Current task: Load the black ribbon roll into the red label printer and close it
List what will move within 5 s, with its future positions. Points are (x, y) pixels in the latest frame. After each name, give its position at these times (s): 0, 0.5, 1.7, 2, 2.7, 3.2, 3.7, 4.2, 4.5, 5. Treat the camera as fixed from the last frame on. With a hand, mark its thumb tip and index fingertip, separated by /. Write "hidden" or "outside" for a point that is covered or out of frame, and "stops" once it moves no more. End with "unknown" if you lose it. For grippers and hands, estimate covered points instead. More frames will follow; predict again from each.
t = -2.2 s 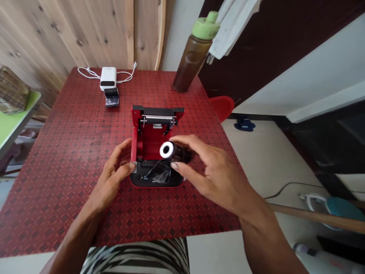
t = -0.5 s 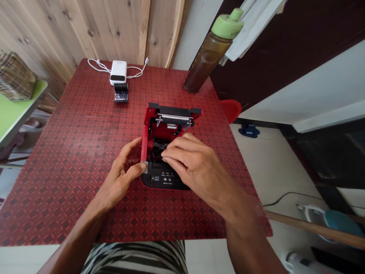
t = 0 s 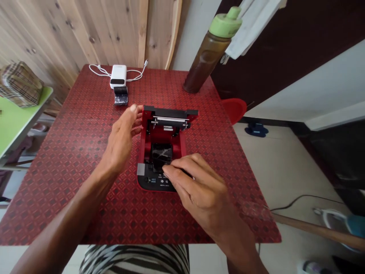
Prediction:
black ribbon roll with white core: (161, 154) hidden hidden hidden (160, 154) (158, 149) (159, 148) (221, 138) (196, 142) (188, 145)
left hand: (138, 101)/(148, 112) (152, 150)/(144, 132) (147, 160)/(147, 140) (146, 160)/(147, 141) (145, 161)/(145, 143) (144, 162)/(144, 144) (145, 162)/(145, 145) (143, 160)/(143, 145) (142, 160)/(143, 145) (140, 160)/(143, 145)
right hand: (174, 168)/(163, 169) (172, 168)/(163, 170) (192, 179)/(192, 164) (192, 179)/(193, 162) (185, 157)/(174, 153) (159, 149)/(156, 150) (161, 149)/(159, 148) (215, 137)/(223, 132) (190, 140)/(198, 139) (188, 151)/(187, 140)

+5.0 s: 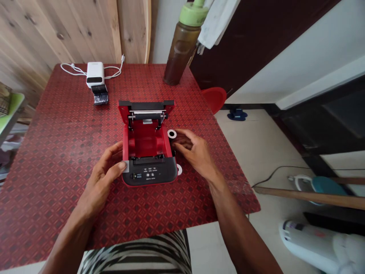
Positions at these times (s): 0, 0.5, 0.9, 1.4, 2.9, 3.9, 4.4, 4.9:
black ribbon roll with white core: (179, 170) (177, 169) (217, 193) (149, 148) (146, 147) (147, 148) hidden hidden
left hand: (124, 159)/(127, 143) (124, 159)/(127, 143) (125, 159)/(127, 143) (129, 158)/(129, 144) (128, 159)/(128, 143) (104, 89)/(124, 106) (135, 149)/(126, 132) (135, 151)/(131, 134)
right hand: (173, 143)/(170, 133) (173, 177)/(174, 165) (198, 194)/(197, 176) (152, 148)/(145, 153) (145, 155)/(140, 160) (156, 166)/(146, 169) (156, 165)/(147, 166) (154, 165)/(146, 163)

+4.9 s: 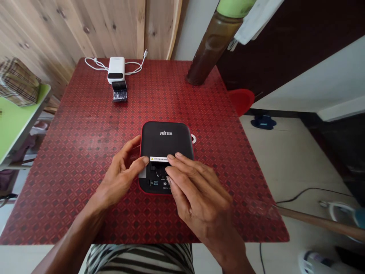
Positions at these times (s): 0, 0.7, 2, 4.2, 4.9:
black ribbon roll with white core: (193, 139) (193, 139) (193, 139) (193, 139) (221, 131)
left hand: (153, 155)/(149, 136) (146, 164)/(146, 146) unknown
right hand: (172, 173)/(163, 171) (201, 182)/(197, 176) (192, 161)/(182, 157) (204, 154)/(202, 144) (206, 136)/(212, 130)

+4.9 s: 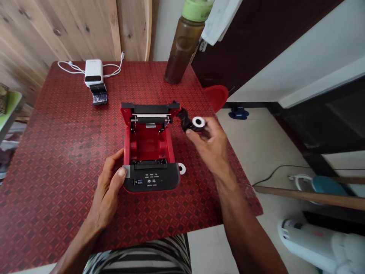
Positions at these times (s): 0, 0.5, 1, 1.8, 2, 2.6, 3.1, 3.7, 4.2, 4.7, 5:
black ribbon roll with white core: (196, 126) (216, 166) (153, 175) (134, 175) (139, 155) (140, 149) (142, 148) (141, 151) hidden hidden hidden
left hand: (124, 163)/(126, 150) (124, 163)/(127, 150) (101, 167)/(122, 149) (142, 180)/(140, 176) (132, 173)/(129, 161) (120, 165)/(123, 157) (122, 162)/(126, 156) (115, 123)/(117, 113) (131, 136)/(127, 134) (133, 149)/(132, 133) (138, 151)/(135, 133)
right hand: (185, 131)/(190, 125) (220, 184)/(195, 153) (162, 188)/(152, 168) (144, 184)/(140, 170) (149, 161)/(145, 152) (150, 149)/(144, 152) (149, 147)/(142, 150) (153, 162)/(147, 166) (163, 173)/(155, 169) (157, 168)/(152, 161) (157, 168)/(152, 162)

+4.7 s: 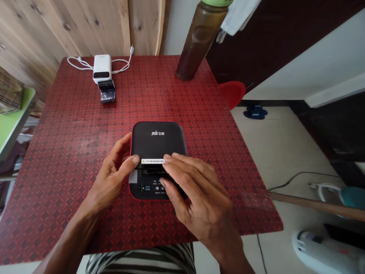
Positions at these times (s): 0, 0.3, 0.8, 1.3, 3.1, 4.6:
left hand: (141, 152)/(139, 134) (146, 155)/(143, 135) (136, 168)/(136, 139) (136, 168)/(136, 139) (134, 168)/(135, 143) (134, 166)/(135, 142)
right hand: (166, 175)/(161, 166) (166, 174)/(160, 167) (181, 194)/(178, 186) (171, 193)/(191, 183) unknown

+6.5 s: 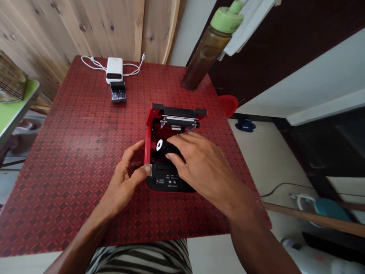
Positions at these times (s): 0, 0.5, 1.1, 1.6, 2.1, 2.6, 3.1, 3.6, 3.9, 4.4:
black ribbon roll with white core: (166, 147) (170, 152) (163, 151) (163, 153) (162, 152) (164, 151) stops
left hand: (152, 164)/(148, 142) (152, 163)/(149, 142) (151, 163)/(147, 142) (152, 163)/(148, 143) (152, 163)/(147, 143) (151, 162)/(147, 143) (152, 162)/(148, 143) (152, 162)/(148, 143) (152, 162)/(147, 143) (143, 127)/(140, 109)
right hand: (171, 152)/(164, 151) (174, 157)/(168, 159) (167, 149)/(161, 148) (167, 154)/(157, 155) (165, 157)/(163, 169) (174, 157)/(174, 172) (177, 154)/(175, 166) (173, 158)/(173, 174) (175, 153)/(174, 164) (179, 158)/(170, 164)

